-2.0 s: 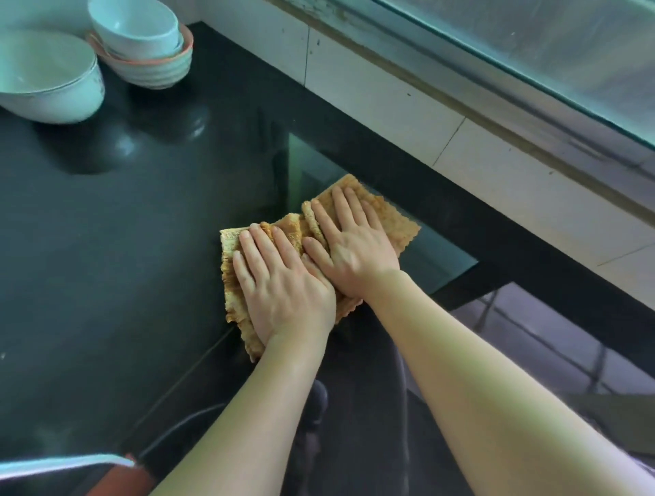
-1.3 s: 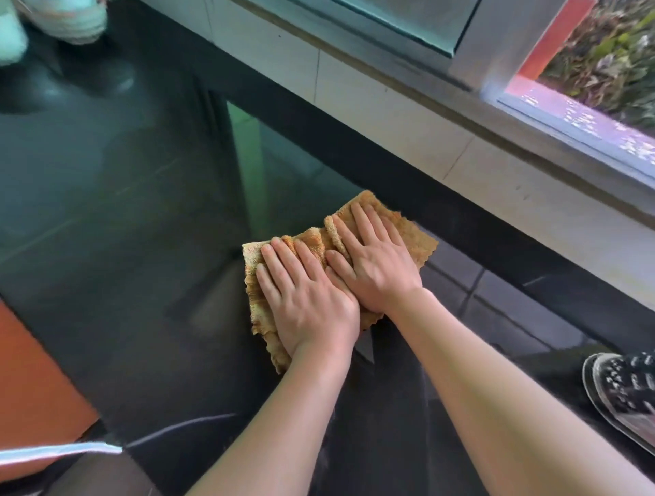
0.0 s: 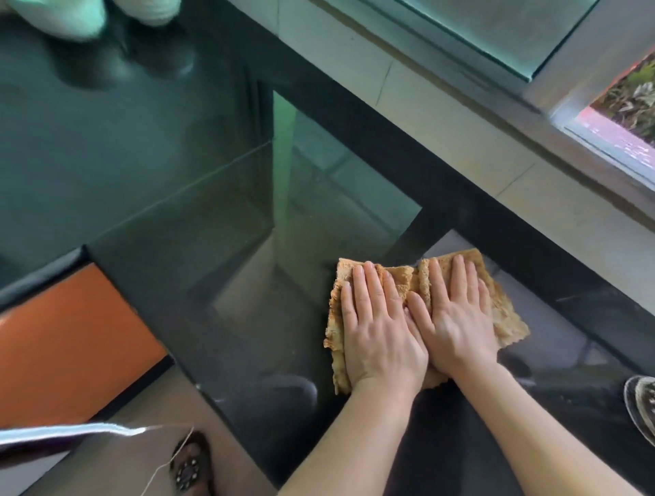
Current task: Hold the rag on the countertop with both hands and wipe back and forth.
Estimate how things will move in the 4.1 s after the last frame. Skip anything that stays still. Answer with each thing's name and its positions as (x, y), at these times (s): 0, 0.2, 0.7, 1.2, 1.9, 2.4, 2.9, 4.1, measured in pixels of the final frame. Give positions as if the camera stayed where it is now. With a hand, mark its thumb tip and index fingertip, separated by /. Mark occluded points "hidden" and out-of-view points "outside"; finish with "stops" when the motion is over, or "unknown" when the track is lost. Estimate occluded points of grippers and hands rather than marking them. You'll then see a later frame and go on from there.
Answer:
tan cleaning rag: (414, 317) (356, 271) (215, 194) (188, 226) (325, 371) (444, 490) outside outside
left hand: (401, 303)/(375, 264) (341, 258)/(316, 222) (198, 184)/(168, 158) (171, 223)/(133, 196) (321, 379)/(271, 343) outside/(393, 456) (546, 492)/(498, 436) outside
right hand: (414, 291)/(438, 257) (353, 244)/(380, 213) (206, 171)/(238, 144) (177, 206)/(198, 167) (322, 344)/(320, 292) (446, 463)/(431, 398) (554, 465)/(544, 405) outside

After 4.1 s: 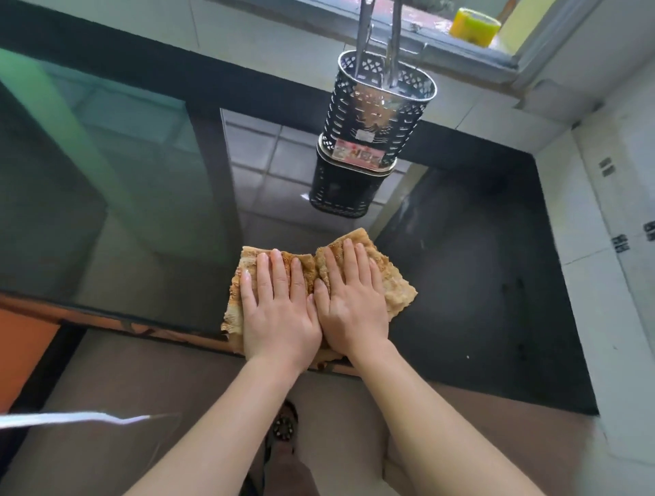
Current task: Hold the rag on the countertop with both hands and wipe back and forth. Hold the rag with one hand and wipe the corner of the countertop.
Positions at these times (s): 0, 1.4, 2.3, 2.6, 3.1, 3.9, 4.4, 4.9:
tan cleaning rag: (315, 295) (505, 327) (417, 226) (413, 234) (486, 236) (509, 232) (512, 229) (454, 158)
perforated metal holder with utensils: (374, 115) (374, 115) (374, 115) (374, 115) (374, 115) (371, 120) (372, 119) (363, 74)
left hand: (309, 289)/(291, 256) (514, 307)/(497, 277) (392, 200)/(393, 199) (379, 192)/(383, 198) (348, 144)/(358, 161) (344, 61)/(337, 88) (337, 73)/(349, 85) (320, 29)/(335, 44)
right hand: (321, 278)/(330, 245) (525, 311)/(539, 299) (388, 204)/(406, 192) (391, 217)/(397, 198) (487, 214)/(498, 205) (516, 211)/(526, 211) (500, 207)/(522, 207) (444, 136)/(464, 135)

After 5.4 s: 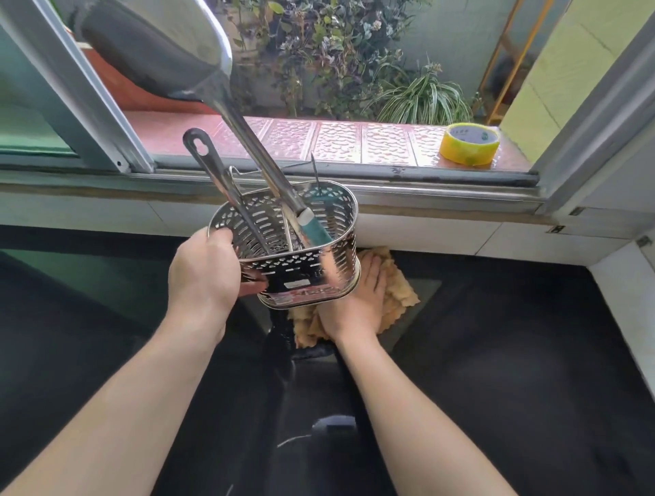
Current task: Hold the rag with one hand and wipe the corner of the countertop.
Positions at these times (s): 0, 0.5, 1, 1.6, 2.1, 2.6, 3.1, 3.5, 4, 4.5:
tan cleaning rag: (353, 299) (313, 389) (487, 363) (351, 294) (269, 404) (404, 441) (427, 452) (424, 449) (340, 422) (349, 456)
perforated metal holder with utensils: (294, 248) (313, 259) (341, 258) (280, 248) (306, 260) (343, 282) (346, 290) stops
left hand: (221, 231)/(246, 237) (242, 236)/(271, 247) (267, 235)/(298, 242) (197, 228)/(229, 237) (226, 235)/(254, 251) (281, 256)/(303, 266) (292, 265)/(309, 275) (292, 259)/(310, 277) (262, 290)/(260, 306) (335, 448)/(334, 456)
right hand: (331, 286)/(353, 252) (294, 370)/(301, 332) (470, 341)/(484, 318) (316, 278)/(353, 252) (239, 392)/(259, 342) (374, 422)/(395, 380) (398, 427)/(421, 386) (393, 418)/(423, 383) (310, 401)/(343, 363) (322, 449)/(332, 390)

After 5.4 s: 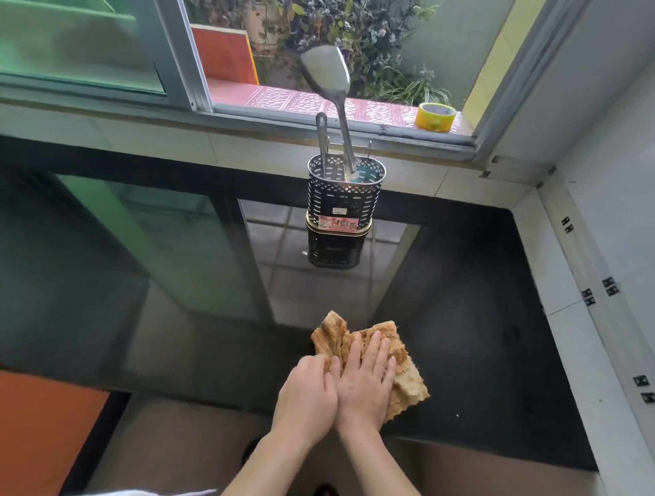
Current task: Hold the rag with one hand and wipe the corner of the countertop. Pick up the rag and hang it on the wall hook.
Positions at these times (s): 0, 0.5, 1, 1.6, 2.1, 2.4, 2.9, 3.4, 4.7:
tan cleaning rag: (363, 368) (284, 370) (239, 369) (296, 377) (334, 365) (307, 338) (355, 316) (390, 273) hidden
left hand: (328, 363)/(333, 360) (252, 361)/(255, 360) (219, 340)/(224, 347) (290, 316)/(289, 318) (317, 279)/(319, 291) (287, 259)/(312, 261) (352, 254)/(340, 263) (453, 189)/(421, 224) unknown
right hand: (341, 358)/(362, 331) (262, 365)/(280, 338) (217, 350)/(212, 350) (296, 346)/(280, 331) (344, 286)/(328, 281) (342, 298)/(334, 292) (370, 240)/(367, 241) (455, 217)/(450, 215) unknown

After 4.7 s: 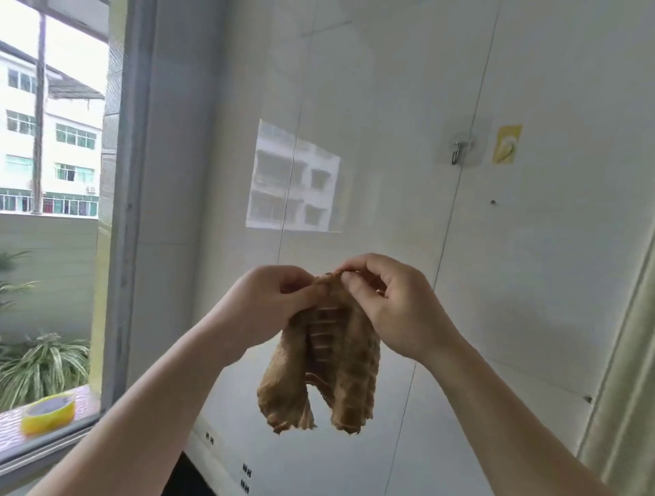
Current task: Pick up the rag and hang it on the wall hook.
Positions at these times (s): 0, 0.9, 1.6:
tan cleaning rag: (322, 353) (430, 200) (428, 230)
left hand: (328, 285)/(326, 298) (425, 120)/(428, 135) (428, 159)/(421, 168)
right hand: (344, 276)/(334, 272) (468, 111)/(463, 117) (481, 153)/(472, 153)

